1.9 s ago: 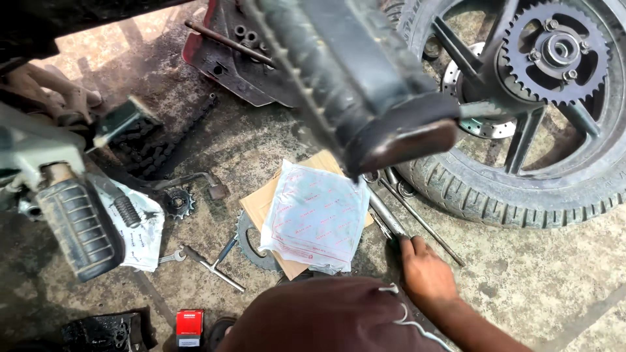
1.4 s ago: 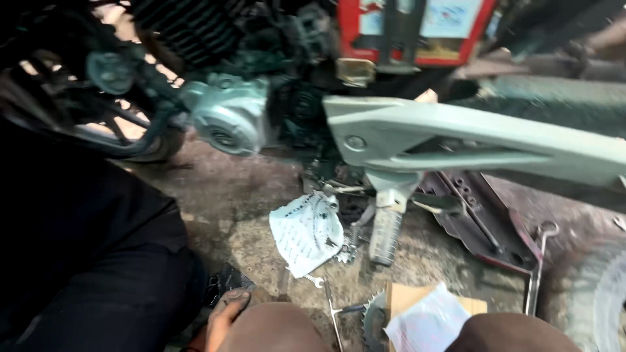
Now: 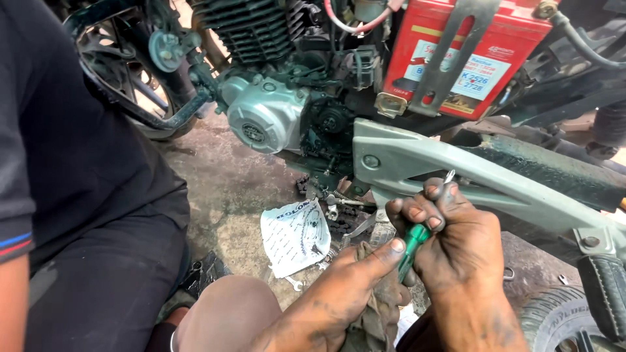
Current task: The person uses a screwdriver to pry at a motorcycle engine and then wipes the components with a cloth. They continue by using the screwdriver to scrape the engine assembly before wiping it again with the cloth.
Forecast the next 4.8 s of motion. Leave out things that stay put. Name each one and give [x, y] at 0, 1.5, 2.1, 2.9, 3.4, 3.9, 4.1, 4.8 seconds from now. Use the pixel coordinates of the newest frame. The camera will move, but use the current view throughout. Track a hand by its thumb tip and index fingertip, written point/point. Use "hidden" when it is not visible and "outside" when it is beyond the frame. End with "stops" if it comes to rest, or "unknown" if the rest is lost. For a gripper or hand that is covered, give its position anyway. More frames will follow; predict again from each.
green-handled screwdriver: [418, 236] [394, 248] [325, 210] [311, 222] [323, 229] [336, 237] [337, 224] [349, 225]
dirty brown cloth rag: [378, 315] [367, 319] [302, 256] [252, 253] [266, 246] [278, 239] [263, 208] [284, 220]
left hand: [396, 237]/[404, 271] [393, 274]/[402, 289] [303, 230]/[299, 226] [251, 209]/[251, 208] unknown
right hand: [447, 178]/[434, 190] [467, 179]/[427, 160] [328, 210]/[321, 224] [309, 224]/[317, 216] [330, 275]/[336, 247] [333, 255]/[339, 219] [332, 238]/[344, 205] [332, 234]/[345, 204]

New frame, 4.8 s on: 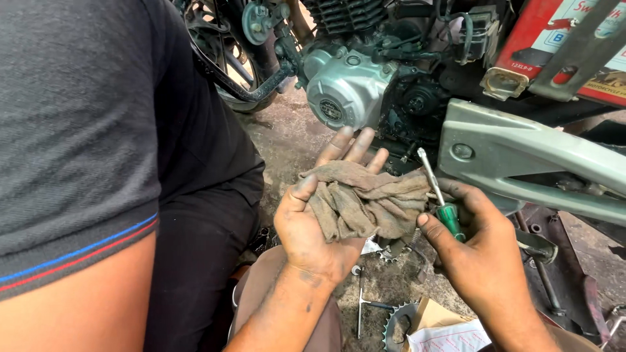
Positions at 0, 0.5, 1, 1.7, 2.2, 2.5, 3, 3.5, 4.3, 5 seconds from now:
green-handled screwdriver: [446, 212] [457, 209] [484, 201] [448, 220] [405, 241] [378, 254] [454, 248] [421, 262] hidden hidden
dirty brown cloth rag: [366, 200] [386, 216] [404, 210] [403, 239] [411, 248] [417, 253] [426, 263] [362, 229] [365, 242] [412, 251]
left hand: [311, 174]/[351, 129] [344, 186]/[374, 170] [373, 205]/[376, 180] [397, 249]/[422, 217] [424, 264]/[418, 253] [372, 279]/[359, 256] [394, 271]/[408, 235] [363, 219]/[358, 197] [346, 205]/[360, 190] [402, 239]/[400, 222]
right hand: [421, 221]/[438, 186] [430, 211]/[433, 204] [457, 195]/[460, 186] [454, 251]/[447, 174] outside [279, 290]/[288, 267] [468, 257]/[427, 215] [413, 268]/[410, 242] [396, 242]/[385, 219] [404, 247]/[418, 201]

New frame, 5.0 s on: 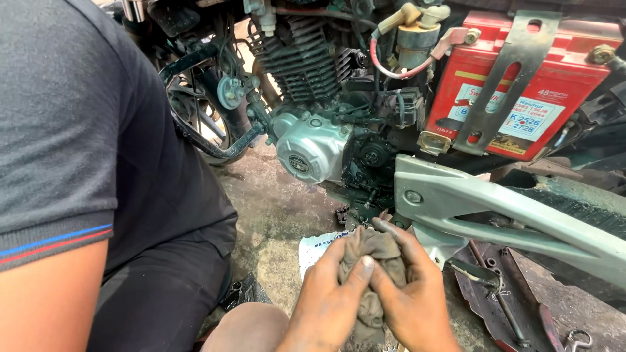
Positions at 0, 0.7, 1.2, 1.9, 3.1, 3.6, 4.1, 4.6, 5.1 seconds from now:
dirty brown cloth rag: [373, 269] [361, 222] [346, 150] [358, 158] [351, 150] [358, 149] [363, 154] [366, 144] [351, 171]
left hand: [364, 258]/[363, 244] [334, 233]/[339, 233] [320, 232]/[318, 228] [323, 251]/[323, 237] [331, 250]/[331, 234] [333, 246]/[327, 232] [332, 240]/[332, 227] [325, 240]/[325, 229] [326, 234]/[329, 225]
right hand: [366, 266]/[377, 226] [357, 224]/[364, 200] [338, 170]/[346, 153] [357, 176]/[364, 155] [352, 163]/[357, 141] [358, 155]/[363, 138] [360, 158]/[367, 139] [348, 157]/[366, 133] [349, 183]/[352, 166]

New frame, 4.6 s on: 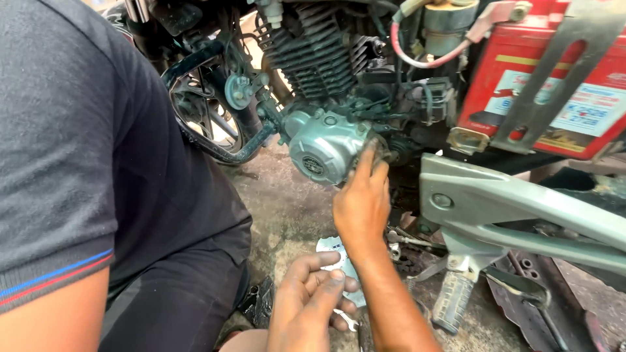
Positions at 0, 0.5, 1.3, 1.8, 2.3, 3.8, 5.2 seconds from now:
dirty brown cloth rag: [374, 156] [359, 184] [370, 163] [351, 194] [361, 182] [359, 164] [343, 191]
left hand: [336, 275]/[336, 258] [338, 273]/[339, 256] [323, 261]/[322, 245] [321, 265]/[322, 249] [321, 263]/[325, 249] [324, 269]/[329, 253] [330, 266]/[335, 253]
right hand: [354, 172]/[372, 144] [357, 198]/[359, 179] [368, 207]/[363, 189] [358, 195]/[356, 171] [356, 188]/[359, 166] [362, 177]/[374, 159] [351, 187]/[350, 177]

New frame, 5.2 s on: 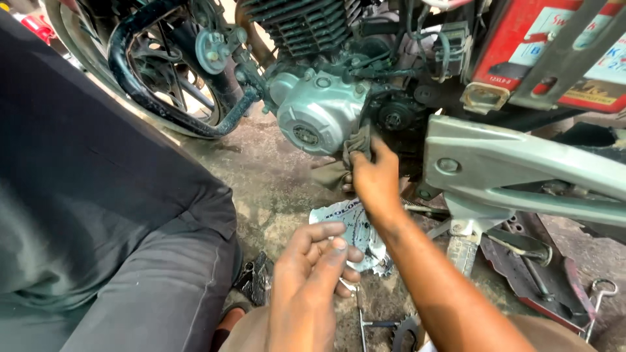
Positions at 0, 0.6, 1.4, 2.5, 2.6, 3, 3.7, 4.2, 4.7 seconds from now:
dirty brown cloth rag: [347, 159] [364, 156] [366, 155] [357, 161] [358, 160] [354, 168] [358, 173] [362, 182] [354, 181]
left hand: [337, 247]/[341, 231] [336, 248]/[338, 229] [338, 245]/[342, 229] [331, 223]/[331, 215] [328, 204]/[328, 202] [338, 184]/[353, 179] [344, 182]/[358, 181] [349, 186]/[365, 185] [350, 188]/[363, 184]
right hand: [356, 154]/[355, 143] [371, 147]/[369, 145] [370, 150]/[377, 141] [358, 168]/[372, 160] [357, 165]/[374, 159] [359, 161]/[371, 146] [379, 172]/[385, 168] [378, 160]/[388, 154] [372, 164]/[380, 154]

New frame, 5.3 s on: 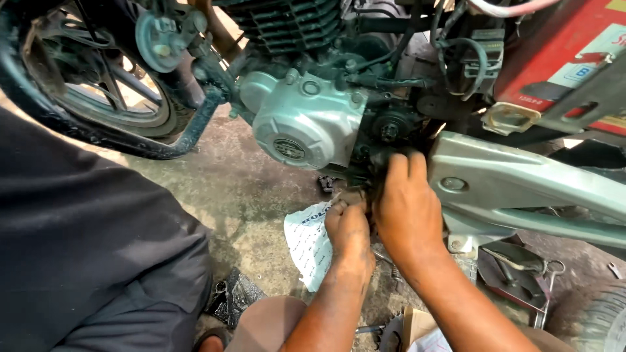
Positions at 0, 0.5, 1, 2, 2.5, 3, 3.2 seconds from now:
dirty brown cloth rag: [357, 194] [351, 188] [356, 193] [418, 158] [354, 194] [402, 159] [392, 181]
left hand: [364, 202]/[368, 195] [364, 198]/[374, 191] [364, 207]/[375, 201] [372, 204]/[385, 197] [353, 202]/[375, 193] [358, 197]/[384, 190] [356, 194]/[381, 195]
right hand: [387, 188]/[399, 171] [376, 184]/[382, 153] [379, 183]/[386, 177] [387, 180]/[398, 173] [371, 196]/[375, 159] [387, 197]/[401, 190] [386, 215]/[398, 194]

